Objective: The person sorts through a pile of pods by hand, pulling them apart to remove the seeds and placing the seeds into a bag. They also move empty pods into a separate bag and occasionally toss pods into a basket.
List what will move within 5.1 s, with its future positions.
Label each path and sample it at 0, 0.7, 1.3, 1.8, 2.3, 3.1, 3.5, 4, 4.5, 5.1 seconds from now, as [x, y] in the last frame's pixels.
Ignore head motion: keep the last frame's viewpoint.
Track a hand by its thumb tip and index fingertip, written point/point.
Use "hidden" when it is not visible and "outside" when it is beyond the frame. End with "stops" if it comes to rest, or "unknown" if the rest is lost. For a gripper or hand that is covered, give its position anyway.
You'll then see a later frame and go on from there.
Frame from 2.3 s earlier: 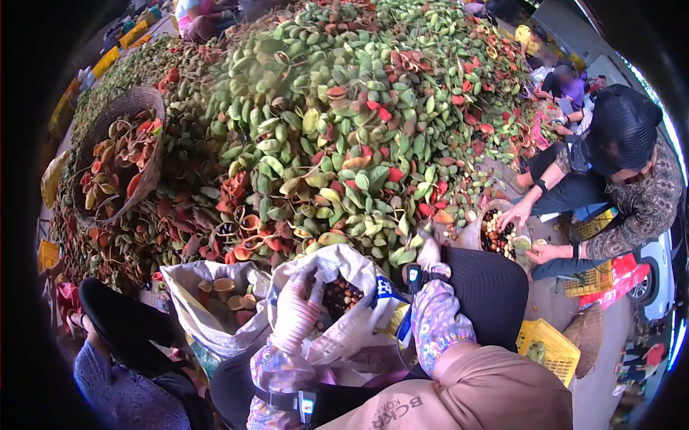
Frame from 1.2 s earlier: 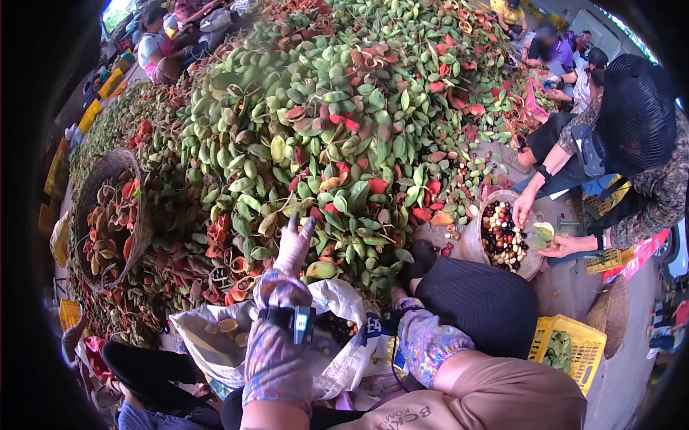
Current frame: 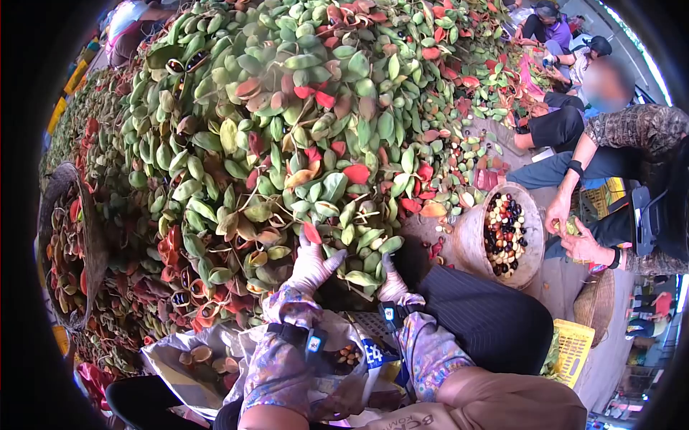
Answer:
bunch of green pods: [361, 258] [364, 258] [510, 394] [627, 407] [573, 396] hidden hidden hidden hidden hidden
yellow-brown pod: hidden hidden hidden hidden hidden hidden hidden hidden [245, 298] [225, 410]
left hand: [344, 259]/[321, 225] [348, 259]/[348, 234] unknown
right hand: [389, 254]/[371, 250] [390, 257]/[372, 249] [582, 378]/[553, 337] unknown

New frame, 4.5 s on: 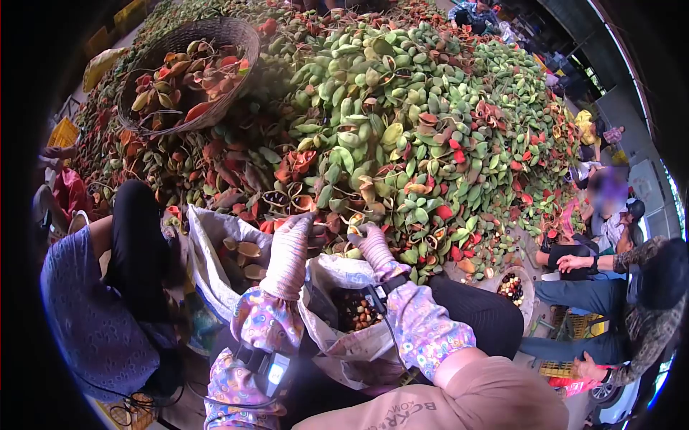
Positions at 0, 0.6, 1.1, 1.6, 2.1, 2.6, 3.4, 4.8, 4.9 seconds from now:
yellow-brown pod: [354, 227] [345, 264] [375, 293] [364, 286] [356, 275] hidden hidden hidden hidden
orange pod cluster: hidden hidden hidden hidden hidden hidden hidden [311, 251] [323, 261]
left hand: [310, 215]/[316, 215] [344, 263]/[351, 264] [383, 317]/[379, 291] [363, 293]/[363, 280] [366, 294]/[360, 278] [371, 297]/[373, 293] [363, 302]/[350, 309] [297, 250]/[308, 246] [307, 261]/[316, 255]
right hand: [349, 235]/[355, 231] [354, 302]/[349, 296] [391, 296]/[382, 290] [370, 312]/[365, 300] [354, 287]/[349, 275] [362, 285]/[358, 279] [355, 312]/[353, 298] [349, 258]/[339, 263] [365, 265]/[348, 268]

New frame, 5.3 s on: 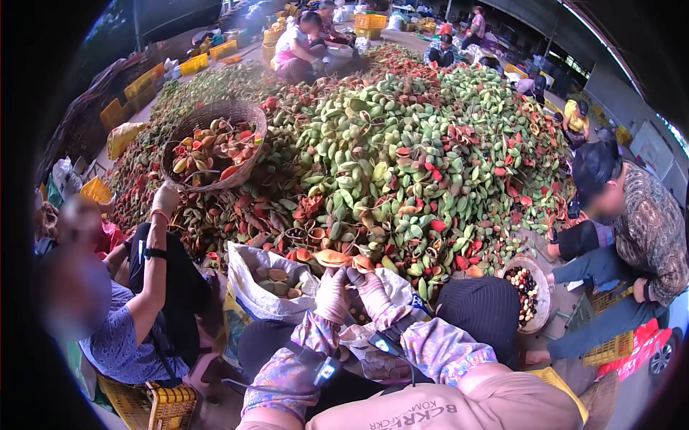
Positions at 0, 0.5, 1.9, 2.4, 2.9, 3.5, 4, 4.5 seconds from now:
orange pod cluster: [342, 260] [346, 271] [360, 271] [356, 269] [339, 276] [361, 291] [358, 301] [355, 306]
left hand: [345, 265]/[345, 259] [352, 275]/[360, 276] [368, 283]/[363, 278] [364, 276]/[358, 272] [340, 262]/[351, 260] [352, 267]/[363, 269] [358, 272]/[361, 276] [362, 279]/[366, 290]
right hand: [350, 272]/[347, 271] [364, 273]/[359, 270] [368, 280]/[366, 280] [362, 283]/[361, 284] [363, 277]/[361, 282] [369, 266]/[363, 260] [367, 279]/[361, 269] [367, 279]/[364, 276]

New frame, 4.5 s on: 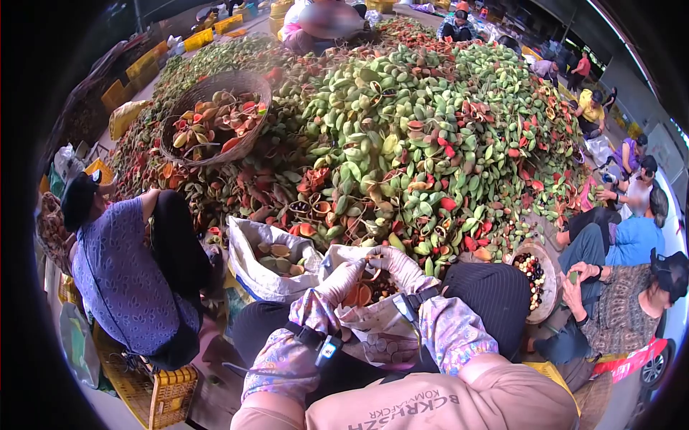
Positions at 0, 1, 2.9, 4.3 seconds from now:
left hand: [368, 259]/[372, 271] [284, 215]/[281, 217] [366, 281]/[362, 272] [343, 274]/[346, 271]
right hand: [373, 260]/[370, 256] [334, 218]/[333, 215] [375, 281]/[374, 256] [383, 260]/[376, 254]

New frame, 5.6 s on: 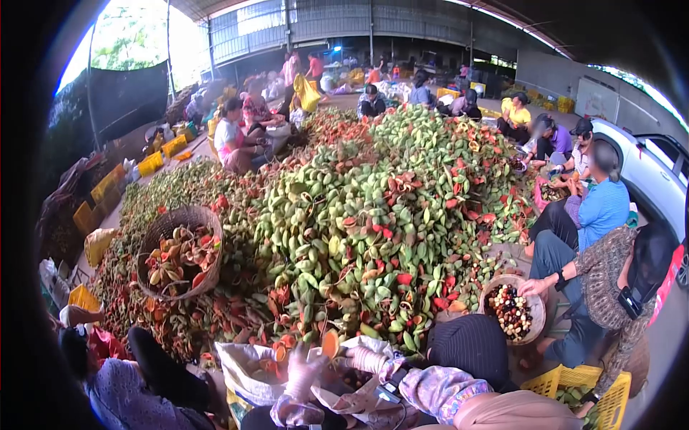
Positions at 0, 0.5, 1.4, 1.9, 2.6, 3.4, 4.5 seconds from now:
open orange pod cluster: [326, 346] [320, 356] [320, 356] [316, 358] [328, 353] hidden hidden
left hand: [324, 358]/[305, 345] [329, 354]/[330, 356] [327, 360]/[325, 357] [304, 353]/[321, 352] [332, 358]/[352, 367] [320, 355]/[331, 348] [319, 351]/[322, 351]
right hand: [338, 360]/[336, 357] [332, 351]/[330, 354] [348, 362]/[340, 358] [338, 355]/[336, 355] [342, 347]/[342, 356] [340, 357]/[339, 356] [340, 355]/[338, 349]

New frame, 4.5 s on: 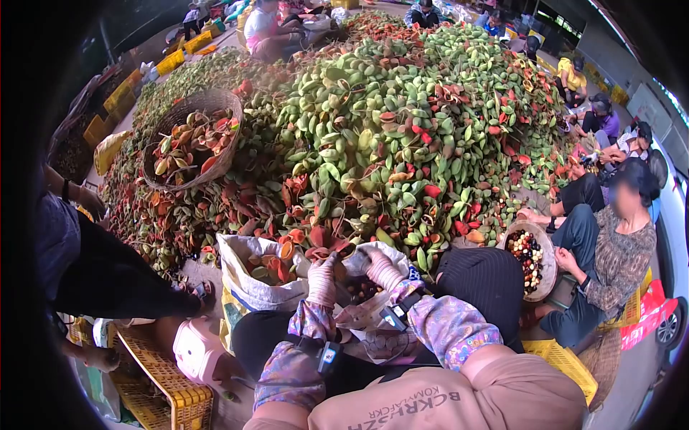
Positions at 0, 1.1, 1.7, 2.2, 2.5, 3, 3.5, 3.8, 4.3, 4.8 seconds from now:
red pod cluster: [326, 243] [341, 255] [352, 257] hidden hidden hidden hidden hidden hidden hidden
open tan pod cluster: hidden hidden hidden [348, 244] [357, 251] [351, 250] [334, 243] [336, 248] [331, 236] [325, 250]
left hand: [332, 251]/[335, 252] [361, 275]/[358, 267] [347, 281]/[343, 268] [354, 251]/[369, 252] [368, 250]/[376, 250] [368, 251]/[373, 251] [323, 257]/[325, 246] [315, 245]/[330, 240] [314, 250]/[325, 237] [287, 247]/[309, 233]
right hand: [354, 259]/[353, 252] [355, 267]/[358, 262] [349, 268]/[346, 264] [361, 264]/[356, 268] [365, 265]/[361, 271] [370, 273]/[372, 274] [370, 259]/[370, 258] [378, 229]/[371, 229] [343, 259]/[350, 224] [345, 252]/[343, 240]

